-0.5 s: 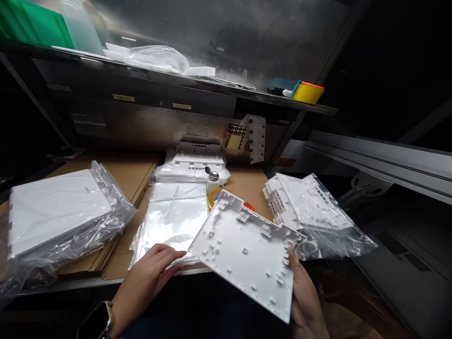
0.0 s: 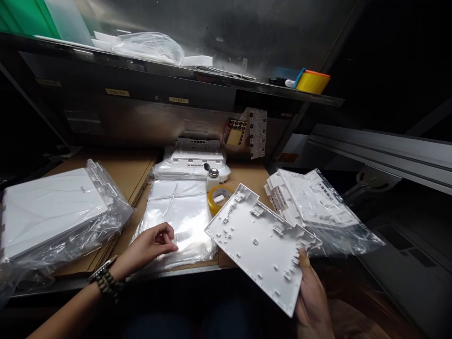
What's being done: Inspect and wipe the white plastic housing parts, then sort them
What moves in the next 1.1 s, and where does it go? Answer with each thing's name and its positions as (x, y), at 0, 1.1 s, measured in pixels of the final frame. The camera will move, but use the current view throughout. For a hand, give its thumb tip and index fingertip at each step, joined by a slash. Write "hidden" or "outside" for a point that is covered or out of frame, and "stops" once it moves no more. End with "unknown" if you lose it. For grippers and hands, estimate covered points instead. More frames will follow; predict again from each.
white plastic housing cover: (258, 247) (197, 298)
left hand: (180, 244)/(172, 241) (186, 245)/(181, 227)
right hand: (297, 247)/(284, 239) (246, 259)/(231, 258)

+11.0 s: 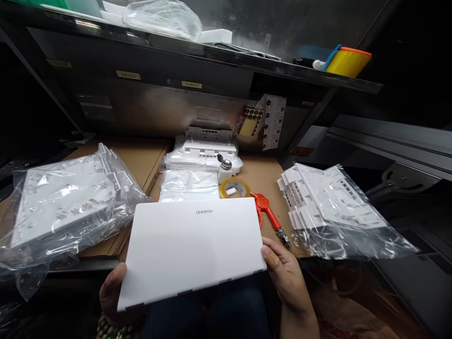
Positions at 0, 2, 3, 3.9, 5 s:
white plastic housing cover: (194, 250) (164, 230) (169, 214) (181, 227) (202, 206)
small white wipe: hidden (230, 162) (176, 215) (223, 195) (243, 218)
left hand: (111, 263)/(139, 279) (159, 248)/(158, 233) (170, 241)/(174, 226) (177, 249)/(183, 239) (137, 221)/(168, 195)
right hand: (261, 248)/(253, 233) (227, 161)/(229, 159) (179, 226)/(170, 224) (229, 193)/(224, 195) (246, 221)/(238, 217)

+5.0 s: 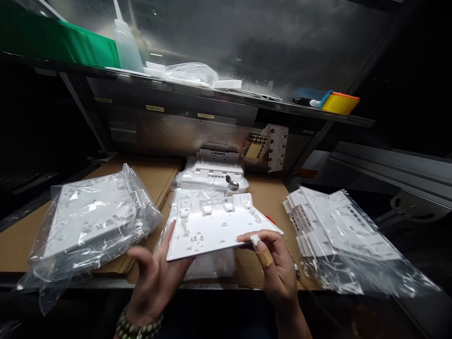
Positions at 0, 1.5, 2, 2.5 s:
white plastic housing cover: (215, 226) (185, 243) hidden hidden
small white wipe: (254, 241) (255, 241) (269, 228) (260, 217)
left hand: (159, 238)/(183, 214) (137, 230)/(163, 220) unknown
right hand: (257, 243)/(249, 239) (266, 247)/(260, 240) (276, 233)/(271, 226) (270, 222)/(265, 217)

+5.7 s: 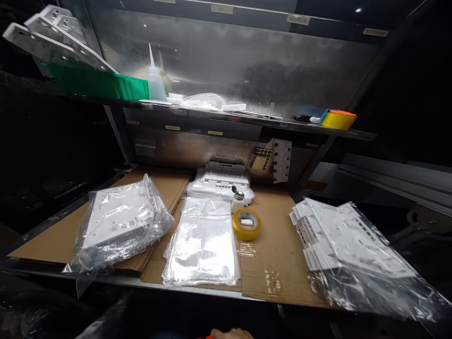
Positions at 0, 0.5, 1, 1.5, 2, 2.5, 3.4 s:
red air blow gun: hidden (256, 282) (281, 234) stops
white plastic housing cover: hidden hidden (202, 298) (282, 278) (280, 283) (204, 307) (196, 304)
clear plastic bag: (203, 242) (203, 242) (203, 242) (203, 242) (204, 239) (207, 229) (205, 229)

